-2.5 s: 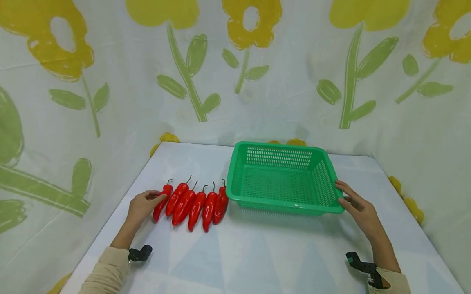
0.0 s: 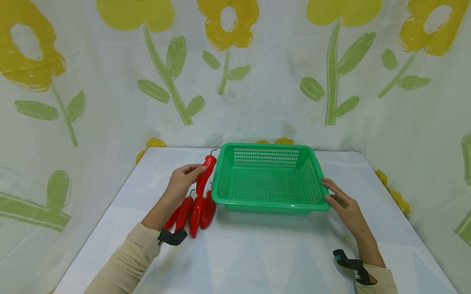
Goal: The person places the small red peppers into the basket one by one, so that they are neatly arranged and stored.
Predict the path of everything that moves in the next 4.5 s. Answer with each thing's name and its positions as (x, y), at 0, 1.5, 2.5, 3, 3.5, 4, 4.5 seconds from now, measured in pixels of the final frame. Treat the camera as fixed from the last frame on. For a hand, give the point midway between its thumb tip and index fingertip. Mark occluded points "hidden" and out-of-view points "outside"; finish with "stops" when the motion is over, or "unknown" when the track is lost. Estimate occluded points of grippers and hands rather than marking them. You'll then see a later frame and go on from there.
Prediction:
small red pepper: (205, 174) (261, 166) (287, 176) (297, 181) (301, 187) stops
left hand: (202, 168) (260, 160) (285, 171) (293, 176) (295, 178) (288, 165) (268, 162)

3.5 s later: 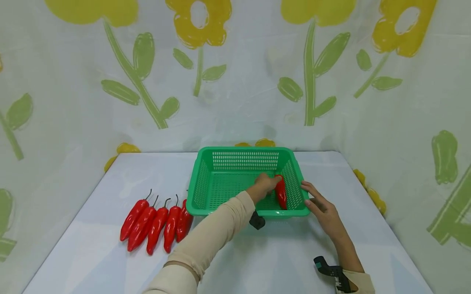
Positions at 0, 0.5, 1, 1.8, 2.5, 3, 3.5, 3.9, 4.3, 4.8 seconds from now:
left hand: (275, 181) (268, 170) (246, 167) (227, 177) (220, 182) (211, 187) (198, 190) (192, 191) (188, 192) (181, 195)

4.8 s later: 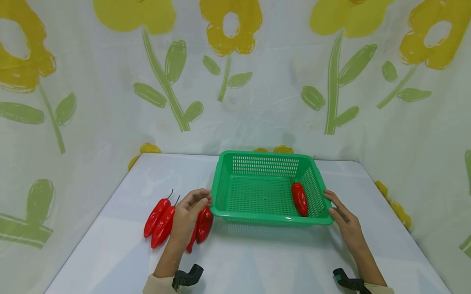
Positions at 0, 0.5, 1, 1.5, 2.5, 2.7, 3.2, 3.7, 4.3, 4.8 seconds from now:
left hand: (206, 196) (199, 197) (192, 199) (179, 198) (157, 202) (155, 203) (150, 206) (149, 208) (153, 208) (152, 215)

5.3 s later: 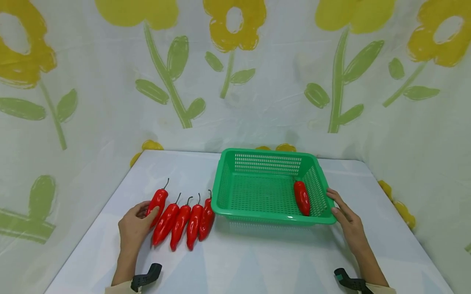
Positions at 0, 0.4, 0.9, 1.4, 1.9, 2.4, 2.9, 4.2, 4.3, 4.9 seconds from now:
small red pepper: (157, 207) (168, 199) (182, 194) (205, 185) (232, 177) (255, 171) (270, 172) (285, 190) (286, 191) (290, 194)
left hand: (151, 208) (159, 199) (172, 193) (193, 183) (221, 174) (245, 168) (263, 170) (282, 186) (286, 189) (286, 188)

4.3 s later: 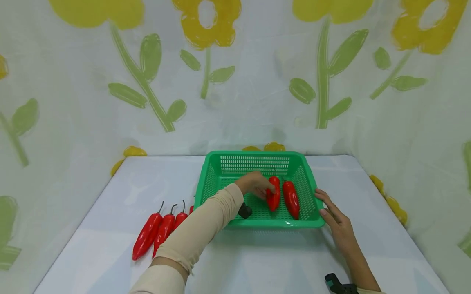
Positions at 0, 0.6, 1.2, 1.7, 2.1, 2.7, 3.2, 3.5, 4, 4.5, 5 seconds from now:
left hand: (274, 191) (274, 190) (264, 166) (248, 167) (232, 166) (201, 170) (184, 179) (175, 186) (165, 194) (158, 200) (151, 204)

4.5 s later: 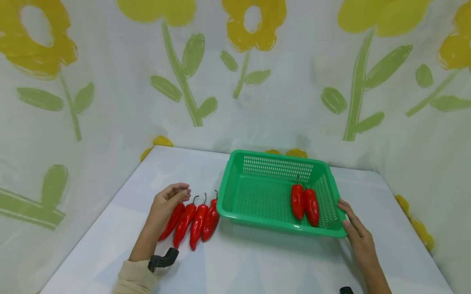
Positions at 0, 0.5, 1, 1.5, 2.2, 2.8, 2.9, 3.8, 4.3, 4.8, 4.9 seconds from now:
small red pepper: (172, 220) (172, 220) (172, 220) (172, 220) (172, 220) (169, 221) (170, 221) (170, 215) (177, 207) (186, 201) (190, 198)
left hand: (185, 189) (177, 191) (172, 196) (167, 200) (168, 206) (170, 213) (171, 213) (168, 208) (174, 200) (183, 193) (186, 192)

